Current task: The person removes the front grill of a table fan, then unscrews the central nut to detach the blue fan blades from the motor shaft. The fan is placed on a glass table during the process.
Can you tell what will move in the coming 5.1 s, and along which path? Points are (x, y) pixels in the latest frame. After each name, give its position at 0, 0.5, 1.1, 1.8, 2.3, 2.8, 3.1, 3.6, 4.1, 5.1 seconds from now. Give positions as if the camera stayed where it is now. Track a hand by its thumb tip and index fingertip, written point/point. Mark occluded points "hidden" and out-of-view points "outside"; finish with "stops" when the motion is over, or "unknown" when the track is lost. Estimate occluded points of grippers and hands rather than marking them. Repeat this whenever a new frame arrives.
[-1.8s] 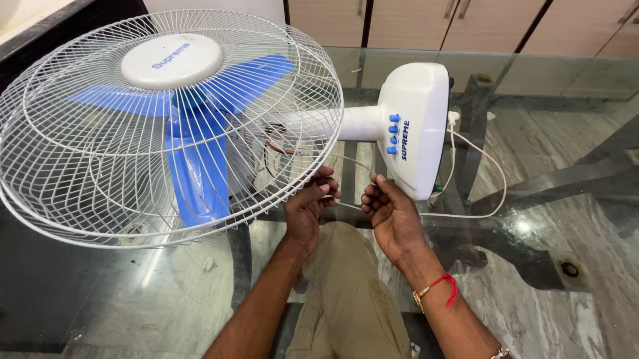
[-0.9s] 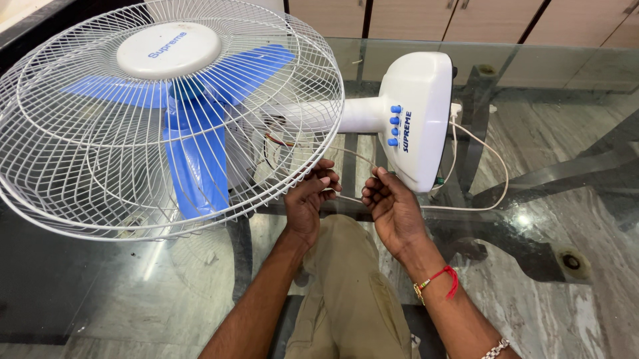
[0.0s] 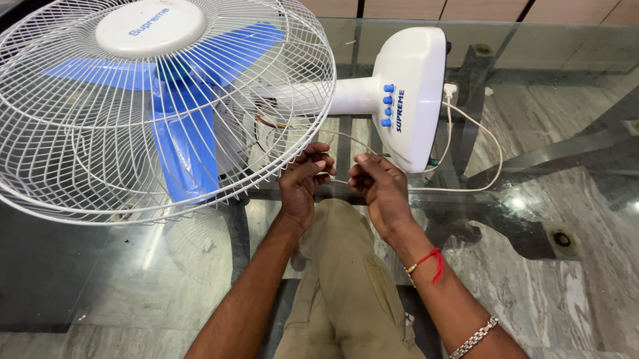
green screwdriver: (432, 163) (432, 163) (432, 163) (432, 163) (425, 169) (502, 152) (524, 164) (490, 220) (491, 242) (487, 228)
white power cord with plug: (447, 189) (446, 190) (443, 188) (434, 188) (432, 189) (447, 190) stops
left hand: (317, 164)/(324, 149) (323, 167)/(328, 151) (323, 168)/(329, 152) (324, 170)/(331, 154) (325, 169)/(331, 154) (325, 171)/(331, 154) (326, 172)/(332, 156) (385, 213)/(383, 186) (385, 214)/(384, 186) (366, 186)/(366, 177)
right hand: (364, 159)/(358, 162) (347, 184)/(347, 178) (495, 133)/(485, 134) (433, 171)/(439, 145) (428, 174)/(428, 158) (517, 148)/(530, 127) (540, 145)/(543, 133) (469, 203)/(480, 190) (470, 227)/(492, 217) (381, 162)/(399, 174)

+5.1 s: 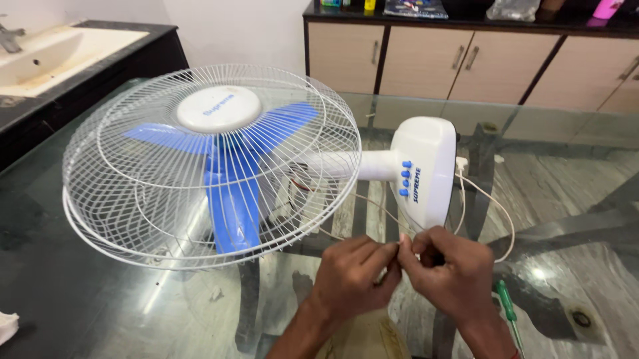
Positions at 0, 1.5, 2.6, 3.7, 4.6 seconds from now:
left hand: (392, 260)/(392, 252) (90, 138)/(79, 128) (31, 112)/(47, 131) (75, 135)/(74, 136) (69, 133)/(75, 147)
right hand: (406, 238)/(423, 251) (363, 156)/(383, 163) (357, 127)/(380, 114) (348, 129)/(354, 126) (345, 133)/(359, 121)

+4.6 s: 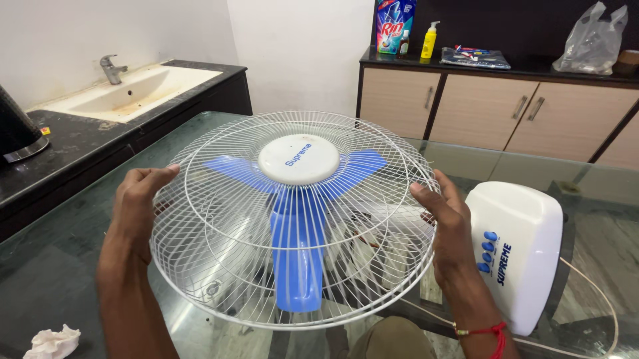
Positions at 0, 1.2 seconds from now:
white front fan grill: (299, 169) (355, 148)
left hand: (170, 166)/(167, 175) (169, 147)/(183, 150)
right hand: (421, 188)/(430, 172) (549, 184)/(531, 147)

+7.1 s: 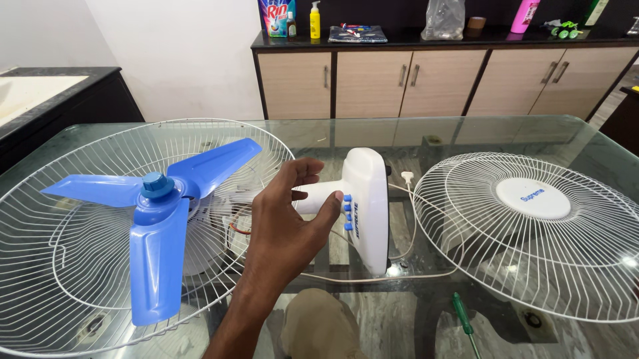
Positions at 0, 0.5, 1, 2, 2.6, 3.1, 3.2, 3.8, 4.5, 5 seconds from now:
green screwdriver: (466, 325) (466, 325) (466, 325) (466, 325) (466, 325) (466, 325) (466, 325) (470, 325) (432, 234) (403, 218)
left hand: (339, 195)/(320, 168) (338, 197)/(319, 169) (338, 197)/(320, 169) (328, 199)/(319, 182) (324, 216)/(316, 188) (320, 235)/(317, 205) (319, 236)/(315, 204) (313, 231)/(310, 199) (316, 230)/(314, 202) (346, 235)/(345, 205)

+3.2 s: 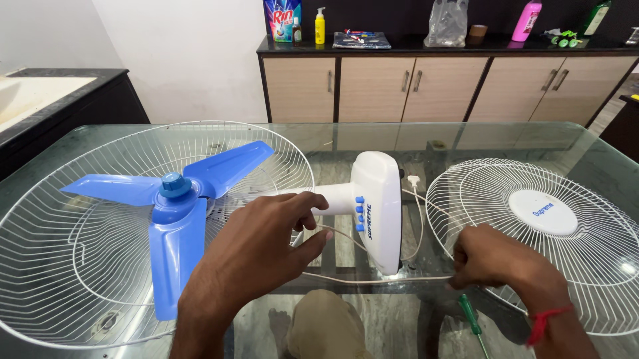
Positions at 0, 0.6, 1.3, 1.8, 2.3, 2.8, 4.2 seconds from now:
green screwdriver: (474, 325) (475, 328) (443, 236) (428, 215) (402, 220) (389, 221) (383, 217)
left hand: (329, 237)/(325, 206) (323, 232)/(319, 202) (326, 232)/(323, 205) (354, 237)/(354, 208) (367, 242)/(368, 217) (347, 211)/(346, 203) (53, 219)/(10, 217)
right hand: (454, 289)/(468, 280) (462, 306)/(462, 291) (440, 220)/(430, 207) (431, 222)/(440, 202) (447, 211)/(462, 206) (421, 234)/(426, 213) (372, 210)/(401, 153)

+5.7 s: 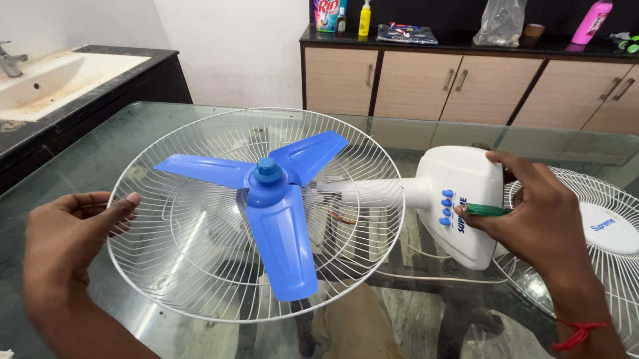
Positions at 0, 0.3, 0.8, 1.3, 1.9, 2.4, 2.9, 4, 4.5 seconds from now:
white table fan with blue blades: (305, 194) (298, 191) (298, 191) (298, 191) (298, 191) (298, 191) (298, 191) (304, 213) (310, 219)
green screwdriver: (483, 210) (506, 216) (407, 268) (398, 279) (398, 291) stops
left hand: (134, 202)/(107, 203) (138, 178)/(91, 166) (248, 173)/(221, 146) (264, 177)/(244, 150) (260, 180)/(246, 160) (257, 185)/(237, 158) (191, 180)/(166, 155) (224, 207)/(191, 158) (251, 211)/(217, 162)
right hand: (461, 218)/(490, 158) (474, 226)/(491, 225) (410, 279)/(397, 261) (409, 287)/(402, 278) (408, 277)/(413, 264) (374, 262)/(372, 235) (338, 271)/(340, 252) (352, 253)/(344, 189) (356, 240)/(351, 171)

